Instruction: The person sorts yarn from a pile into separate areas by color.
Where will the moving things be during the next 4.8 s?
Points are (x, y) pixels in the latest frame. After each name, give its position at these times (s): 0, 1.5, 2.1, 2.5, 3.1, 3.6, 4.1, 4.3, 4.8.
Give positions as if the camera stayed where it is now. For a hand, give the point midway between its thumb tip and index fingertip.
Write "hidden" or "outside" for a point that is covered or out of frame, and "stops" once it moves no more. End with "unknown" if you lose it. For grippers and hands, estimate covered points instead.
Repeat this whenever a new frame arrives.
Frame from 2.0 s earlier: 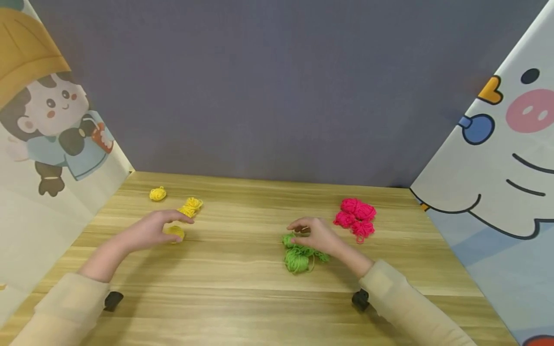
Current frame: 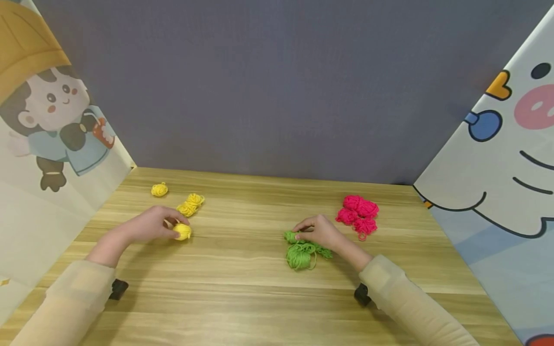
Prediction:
smooth round yellow yarn ball: (182, 232) (227, 237) (239, 250) (242, 252) stops
left hand: (184, 232) (230, 239) (242, 253) (245, 257) (247, 258) (245, 251) (234, 232) (229, 223) (216, 202)
right hand: (296, 237) (296, 237) (296, 237) (296, 236) (296, 237) (296, 232) (295, 229) (292, 229) (276, 233)

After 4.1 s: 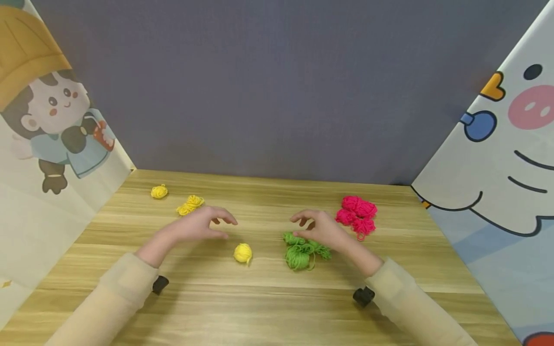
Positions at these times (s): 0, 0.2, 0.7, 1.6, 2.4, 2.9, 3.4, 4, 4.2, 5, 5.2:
left hand: (233, 233) (228, 224) (215, 203) (197, 198) (196, 204) (196, 205) (195, 205) (194, 204) (195, 204) (196, 206) (198, 208)
right hand: (294, 230) (291, 230) (275, 233) (245, 245) (240, 253) stops

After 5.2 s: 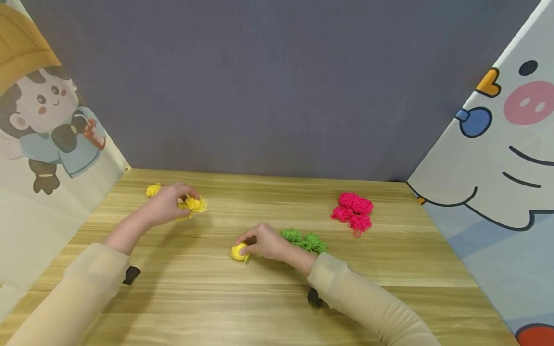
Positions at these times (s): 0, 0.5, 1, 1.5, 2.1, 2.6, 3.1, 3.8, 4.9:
loose yellow yarn bundle: (193, 206) (196, 215) (201, 230) (209, 249) (218, 264) stops
left hand: (194, 207) (197, 216) (200, 232) (208, 253) (219, 267) (222, 268) (221, 266) (209, 241) (169, 189)
right hand: (238, 253) (238, 252) (237, 252) (238, 252) (238, 251) (238, 252) (238, 251) (238, 248) (225, 267)

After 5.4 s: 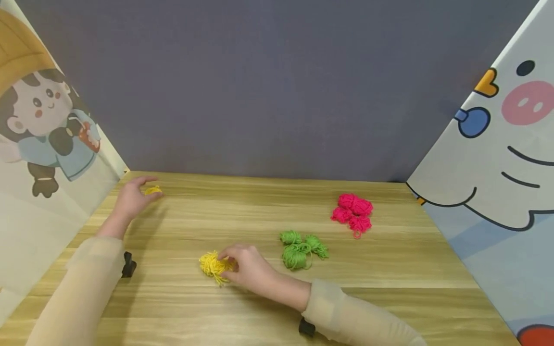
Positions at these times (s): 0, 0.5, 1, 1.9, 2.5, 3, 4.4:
small oval yellow yarn ball: (152, 191) (153, 193) (156, 193) (158, 195) (163, 196) (169, 197) (204, 222)
left hand: (158, 186) (153, 190) (159, 191) (160, 194) (166, 195) (170, 196) (206, 224)

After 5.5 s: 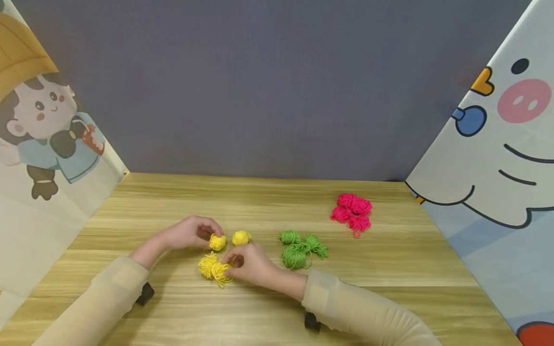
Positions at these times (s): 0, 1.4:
left hand: (218, 244) (214, 220)
right hand: (224, 273) (252, 250)

